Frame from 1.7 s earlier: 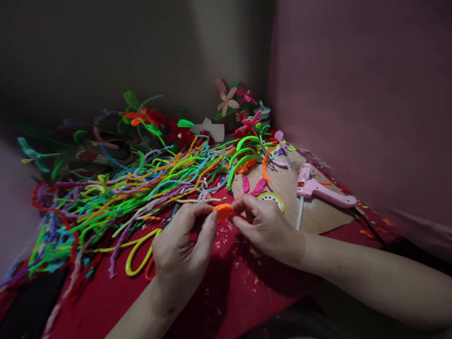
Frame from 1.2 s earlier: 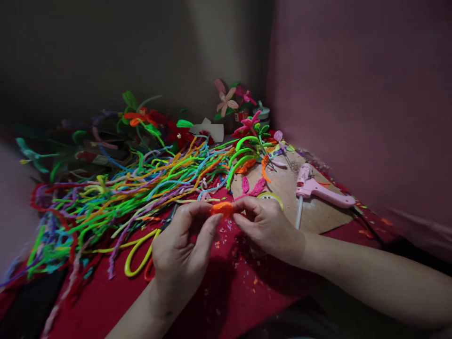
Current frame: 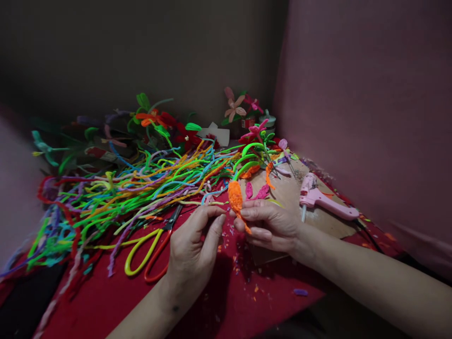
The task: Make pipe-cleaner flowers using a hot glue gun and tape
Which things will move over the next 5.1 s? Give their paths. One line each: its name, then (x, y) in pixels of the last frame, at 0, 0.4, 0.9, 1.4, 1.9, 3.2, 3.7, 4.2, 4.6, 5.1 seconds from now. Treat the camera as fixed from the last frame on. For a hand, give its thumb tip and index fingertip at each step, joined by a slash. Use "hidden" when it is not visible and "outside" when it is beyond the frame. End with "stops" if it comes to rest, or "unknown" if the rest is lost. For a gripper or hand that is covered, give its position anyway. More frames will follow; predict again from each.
orange pipe-cleaner petal: (236, 199) (233, 198) (230, 204) (224, 207) (228, 207) (234, 219) (235, 219) (237, 218) (237, 215) (225, 198)
left hand: (222, 221)/(227, 218) (229, 218)/(229, 218) (238, 217)/(237, 216) (235, 217)/(235, 219) (237, 220)/(235, 220) (226, 227)/(231, 233) (231, 227)/(232, 230) (237, 231)/(232, 237) (236, 226)/(232, 232) (225, 214)/(223, 221)
right hand: (241, 215)/(240, 223) (237, 213)/(235, 214) (234, 219)/(232, 200) (234, 214)/(237, 213) (234, 218)/(237, 214) (243, 212)/(237, 213) (244, 210)/(241, 215) (246, 208)/(243, 214) (245, 204)/(244, 208) (251, 174)/(245, 168)

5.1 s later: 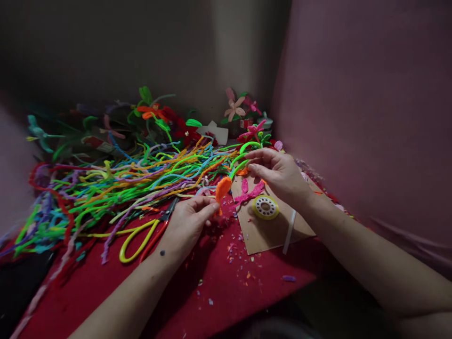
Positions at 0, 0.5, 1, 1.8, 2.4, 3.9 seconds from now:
orange pipe-cleaner petal: (222, 189) (218, 202) stops
orange pipe-cleaner petal: (264, 168) (264, 168) (258, 178) (248, 182) (228, 191) (234, 203)
pink hot glue gun: (305, 178) (305, 178) (305, 178) (305, 178) (305, 178) (305, 191)
left hand: (222, 205)/(220, 212) (206, 209)/(205, 211) (208, 208)/(207, 206) (224, 202)/(228, 211) (236, 219)/(234, 220) (237, 213)/(233, 228)
right hand: (248, 168)/(243, 163) (260, 166)/(252, 168) (264, 176)/(259, 182) (239, 189)/(236, 193) (241, 189)/(233, 175) (313, 200)/(309, 184)

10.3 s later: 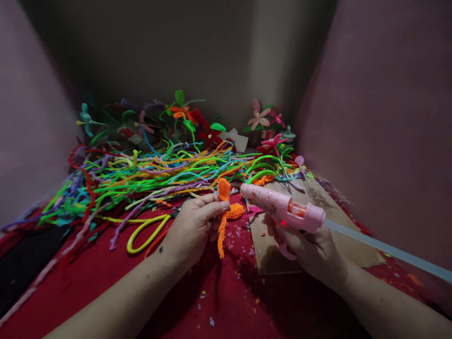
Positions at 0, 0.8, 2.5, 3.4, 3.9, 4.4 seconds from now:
left hand: (230, 205)/(226, 213) (230, 204)/(225, 212) (229, 202)/(230, 206) stops

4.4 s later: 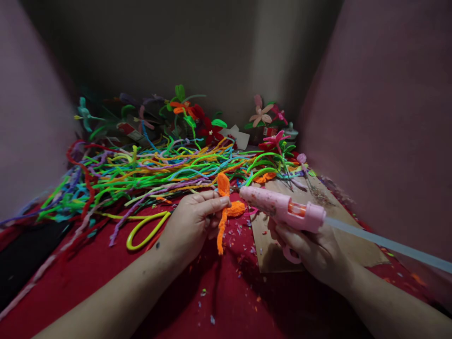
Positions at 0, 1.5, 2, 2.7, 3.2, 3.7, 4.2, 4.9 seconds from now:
left hand: (231, 200)/(233, 203) (229, 198)/(227, 206) (229, 199)/(228, 207) (229, 198)/(225, 208) (230, 200)/(227, 210) (230, 199)/(226, 209) (229, 197)/(224, 209) (231, 200)/(224, 212)

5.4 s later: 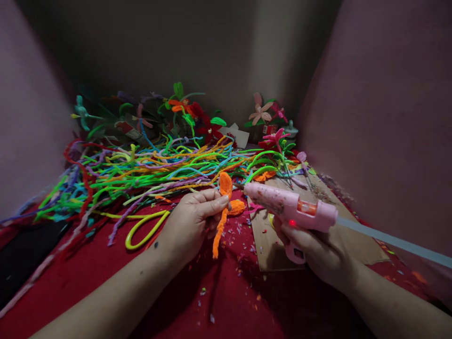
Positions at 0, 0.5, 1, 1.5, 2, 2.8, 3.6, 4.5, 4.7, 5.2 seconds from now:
orange pipe-cleaner petal: (225, 186) (226, 187) (225, 185) (225, 187) (236, 197) (244, 215) (238, 202) (230, 190) (232, 191) (236, 198)
orange pipe-cleaner petal: (266, 175) (266, 175) (266, 175) (266, 175) (266, 175) (259, 174) (262, 170) (248, 203) (254, 194) (253, 196)
pink hot glue gun: hidden hidden hidden (331, 200) (340, 201) stops
left hand: (232, 199)/(230, 208) (232, 199)/(229, 210) (231, 199)/(228, 210) (232, 199)/(227, 208) (242, 208)/(230, 222) (249, 224)/(234, 239) (243, 214)/(230, 229) (239, 204)/(241, 207) (237, 205)/(238, 214) (238, 211)/(234, 222)
right hand: (283, 229)/(266, 216) (287, 230)/(270, 223) (284, 232)/(264, 209) (317, 216)/(312, 211) (332, 213)/(327, 210) (264, 176)/(260, 176) (269, 169)/(276, 170) (241, 216)/(240, 211) (247, 206)/(249, 205) (250, 208)/(252, 205)

